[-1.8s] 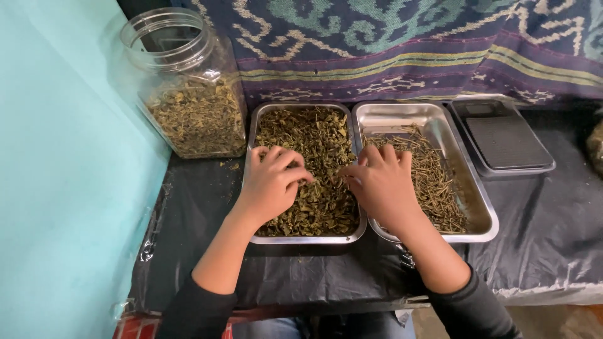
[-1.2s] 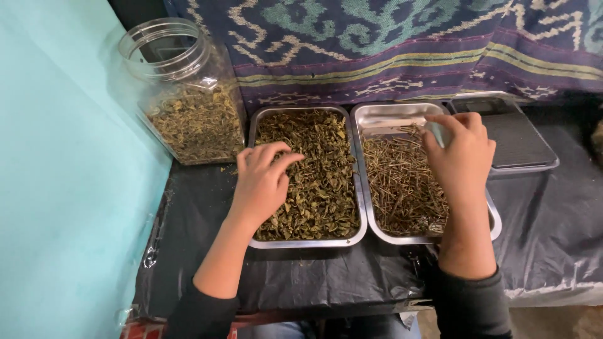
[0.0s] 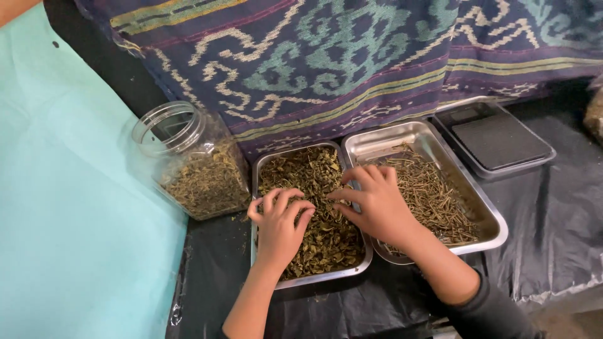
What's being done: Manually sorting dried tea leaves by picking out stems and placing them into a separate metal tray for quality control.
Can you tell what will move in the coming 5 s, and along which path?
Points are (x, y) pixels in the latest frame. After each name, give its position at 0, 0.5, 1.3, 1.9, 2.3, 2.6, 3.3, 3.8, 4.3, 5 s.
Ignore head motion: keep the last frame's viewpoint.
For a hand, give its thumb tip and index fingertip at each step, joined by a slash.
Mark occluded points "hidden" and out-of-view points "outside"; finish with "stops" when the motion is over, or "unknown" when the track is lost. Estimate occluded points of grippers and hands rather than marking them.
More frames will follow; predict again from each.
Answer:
left hand: (313, 207)/(311, 208) (320, 215)/(315, 217) (292, 218)/(299, 215) (300, 212)/(299, 212) (308, 213)/(308, 213) (300, 214)/(302, 210) (307, 215)/(308, 215) (301, 209)/(301, 203) (291, 206)/(303, 202) (281, 226)/(276, 226)
right hand: (336, 204)/(335, 198) (320, 218)/(322, 215) (391, 193)/(393, 177) (366, 187)/(366, 176) (310, 226)/(312, 220) (369, 199)/(377, 184) (315, 222)/(315, 214) (357, 189)/(365, 191) (317, 219)/(313, 204) (330, 200)/(330, 190)

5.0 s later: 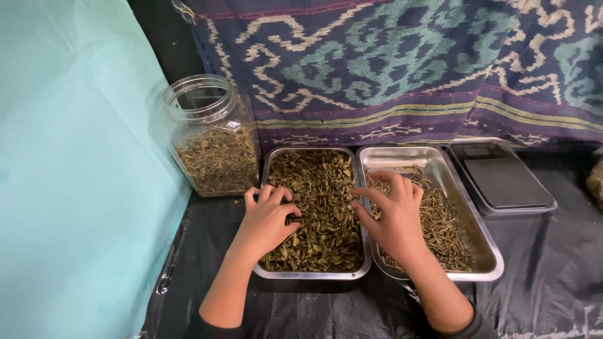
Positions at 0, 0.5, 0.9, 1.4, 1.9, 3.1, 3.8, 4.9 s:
left hand: (297, 222)/(292, 221) (322, 222)/(311, 219) (311, 201)/(314, 204) (305, 224)/(299, 226) (330, 233)/(320, 231) (309, 231)/(302, 234) (289, 232)/(278, 227) (319, 221)/(315, 213)
right hand: (352, 202)/(353, 192) (343, 214)/(342, 204) (335, 219)/(336, 210) (340, 214)/(340, 206) (331, 228)/(332, 225) (325, 233)/(324, 221) (388, 196)/(390, 176) (325, 230)/(328, 225)

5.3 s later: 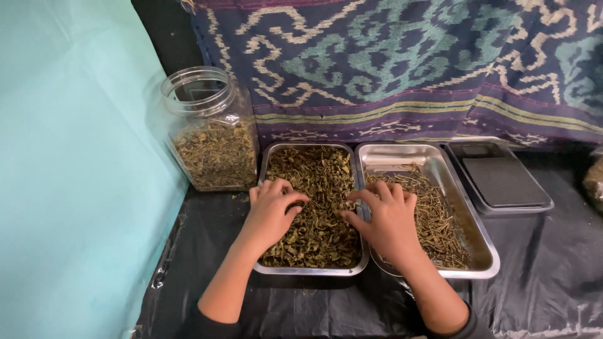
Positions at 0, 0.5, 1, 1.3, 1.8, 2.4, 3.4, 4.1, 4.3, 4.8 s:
thin brown tea stem: hidden hidden (326, 221) (359, 200) hidden hidden hidden hidden hidden hidden
left hand: (299, 208)/(305, 202) (309, 204)/(304, 206) (324, 221)/(323, 222) (307, 193)/(314, 181) (306, 207)/(307, 204) (318, 206)/(318, 205) (300, 194)/(306, 190) (294, 197)/(286, 201) (289, 192)/(286, 196) (322, 212)/(320, 214)
right hand: (345, 212)/(352, 201) (350, 204)/(353, 196) (323, 241)/(322, 225) (359, 202)/(362, 202) (375, 191)/(384, 181) (363, 199)/(365, 193) (383, 196)/(394, 202) (375, 200)/(381, 176) (373, 198)/(377, 178) (343, 214)/(343, 200)

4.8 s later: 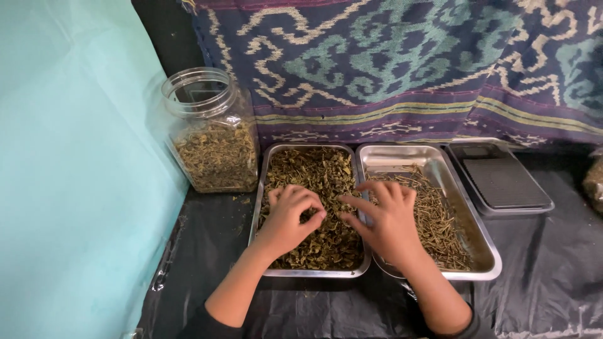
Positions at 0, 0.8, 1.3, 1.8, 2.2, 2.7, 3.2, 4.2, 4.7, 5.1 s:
thin brown tea stem: hidden hidden hidden hidden hidden (323, 209) (334, 215) hidden hidden hidden
left hand: (324, 211)/(321, 213) (308, 198)/(309, 193) (316, 193)/(317, 193) (322, 198)/(323, 191) (310, 204)/(302, 198) (322, 203)/(316, 204) (334, 212)/(328, 214) (309, 211)/(317, 210) (310, 194)/(316, 190) (321, 204)/(323, 191)
right hand: (345, 213)/(345, 199) (392, 180)/(411, 161) (378, 185)/(386, 170) (346, 208)/(354, 210) (389, 183)/(419, 153) (374, 189)/(390, 162) (338, 214)/(342, 213) (387, 183)/(399, 168) (385, 184)/(395, 170) (345, 209)/(347, 198)

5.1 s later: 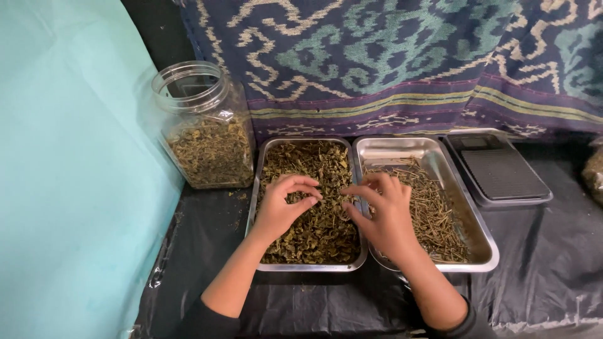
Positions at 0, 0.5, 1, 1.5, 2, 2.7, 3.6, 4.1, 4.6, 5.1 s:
thin brown tea stem: hidden hidden hidden (315, 204) (328, 211) hidden hidden hidden hidden hidden
thin brown tea stem: hidden hidden hidden hidden hidden hidden (319, 206) (326, 210) (347, 202) (395, 170)
left hand: (317, 198)/(319, 185) (287, 189)/(293, 187) (300, 208)/(300, 208) (317, 201)/(310, 203) (329, 213)/(322, 213) (307, 200)/(305, 194) (319, 204)/(315, 208) (322, 205)/(317, 216) (313, 189)/(308, 207) (308, 191)/(314, 183)
right hand: (342, 203)/(344, 192) (347, 200)/(348, 189) (346, 201)/(347, 190) (343, 202)/(341, 191) (331, 214)/(333, 211) (398, 190)/(397, 163) (338, 204)/(334, 191) (329, 214)/(333, 210) (348, 207)/(340, 207) (394, 171)/(401, 174)

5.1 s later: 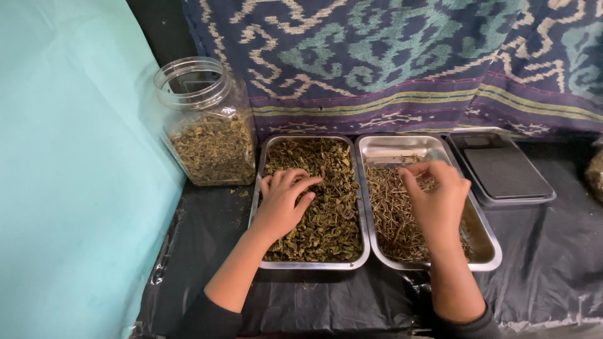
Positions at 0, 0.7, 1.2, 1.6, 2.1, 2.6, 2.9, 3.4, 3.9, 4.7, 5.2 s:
left hand: (313, 190)/(319, 182) (321, 208)/(332, 198) (310, 196)/(316, 188) (329, 214)/(332, 209) (325, 213)/(324, 213) (331, 206)/(328, 205) (326, 226)/(321, 224) (312, 208)/(308, 208) (322, 224)/(322, 223) (315, 252)/(317, 253) (323, 214)/(322, 213)
right hand: (399, 171)/(406, 173) (395, 180)/(403, 162) (391, 180)/(397, 166) (387, 181)/(392, 168) (384, 182)/(388, 171) (342, 215)/(345, 211) (382, 190)/(389, 177) (377, 189)/(386, 181) (373, 191)/(379, 182) stops

